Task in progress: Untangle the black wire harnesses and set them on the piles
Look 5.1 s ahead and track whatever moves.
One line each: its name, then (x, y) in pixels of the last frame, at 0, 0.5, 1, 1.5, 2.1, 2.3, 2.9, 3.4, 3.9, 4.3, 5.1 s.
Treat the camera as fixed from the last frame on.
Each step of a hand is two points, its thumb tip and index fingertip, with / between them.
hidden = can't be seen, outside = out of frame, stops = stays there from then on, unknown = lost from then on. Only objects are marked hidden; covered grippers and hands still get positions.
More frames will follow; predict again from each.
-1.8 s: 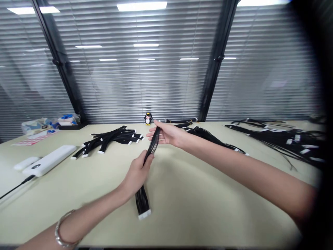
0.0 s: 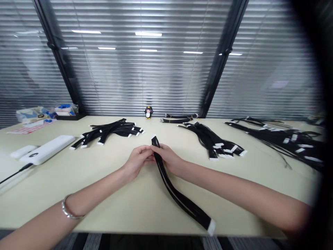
black wire harness with white connectors: (173, 191) (181, 193) (184, 198) (181, 195) (160, 194) (168, 195) (161, 195) (170, 196) (160, 194) (169, 195) (159, 194)
left hand: (154, 151)/(157, 151) (162, 152)/(159, 154) (160, 153)/(158, 156) (158, 151)/(157, 155) (162, 152)/(160, 155) (162, 154)/(159, 156) (162, 155)/(161, 155) (158, 152)/(158, 153) (158, 149)/(157, 151) (160, 156)/(160, 150) (163, 156)/(162, 155)
right hand: (151, 146)/(153, 149) (163, 151)/(162, 153) (164, 153)/(163, 153) (165, 151)/(164, 153) (165, 151)/(164, 152) (164, 152)/(164, 154) (164, 151)/(163, 152) (164, 151)/(163, 152) (164, 152)/(162, 151) stops

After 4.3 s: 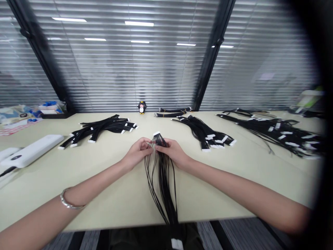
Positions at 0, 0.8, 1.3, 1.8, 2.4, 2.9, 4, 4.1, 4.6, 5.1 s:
black wire harness with white connectors: (163, 187) (153, 188) (168, 188) (154, 187) (158, 186) (160, 188) (152, 188) (156, 188) stops
left hand: (154, 150)/(153, 144) (157, 150)/(155, 149) (152, 149)/(150, 152) (155, 152)/(153, 146) (152, 149)/(153, 150) (154, 150)/(154, 149) (154, 147)/(152, 149) (154, 146)/(153, 149) (155, 148)/(154, 151) (151, 147)/(151, 149)

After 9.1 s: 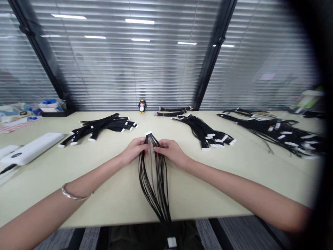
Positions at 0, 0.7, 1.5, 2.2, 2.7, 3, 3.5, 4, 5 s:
left hand: (152, 146)/(152, 147) (152, 142)/(152, 144) (152, 144)/(152, 145) (149, 144)/(151, 143) (149, 146)/(150, 147) (150, 145)/(151, 146) (150, 145)/(150, 146) (148, 143)/(149, 142) (146, 141)/(147, 142)

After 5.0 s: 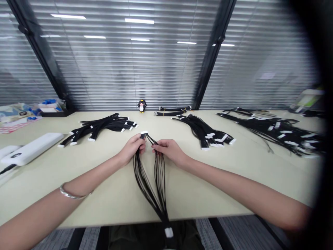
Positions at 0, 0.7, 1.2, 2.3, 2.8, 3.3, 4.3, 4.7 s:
black wire harness with white connectors: (152, 181) (151, 187) (150, 185) (158, 182) (159, 183) (159, 183) (154, 188) (154, 189)
black wire harness with white connectors: (197, 130) (197, 130) (197, 130) (197, 130) (197, 130) (194, 130) (187, 131) (187, 131)
left hand: (146, 141)/(147, 142) (149, 146)/(149, 147) (146, 146)/(147, 146) (150, 143)/(148, 145) (150, 143)/(149, 146) (151, 143)/(149, 146) (154, 148)/(153, 149) (153, 149)/(153, 149)
right hand: (155, 146)/(154, 151) (154, 149)/(154, 154) (154, 148)/(155, 154) (173, 129)/(170, 128) unknown

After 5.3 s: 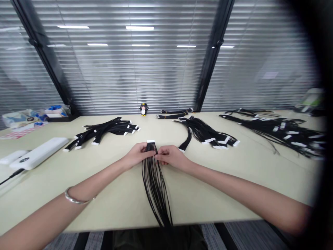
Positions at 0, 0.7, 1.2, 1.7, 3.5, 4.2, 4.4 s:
black wire harness with white connectors: (157, 193) (156, 193) (153, 188) (152, 187) hidden hidden hidden
black wire harness with white connectors: (189, 134) (189, 134) (192, 131) stops
left hand: (156, 152)/(156, 152) (155, 153)/(155, 154) (149, 144)/(149, 145) (147, 142)/(143, 137) unknown
right hand: (156, 157)/(159, 159) (156, 157)/(160, 160) (182, 141)/(181, 141) (187, 133)/(184, 135) (166, 150)/(162, 151) (156, 154)/(154, 145) (162, 147)/(161, 141)

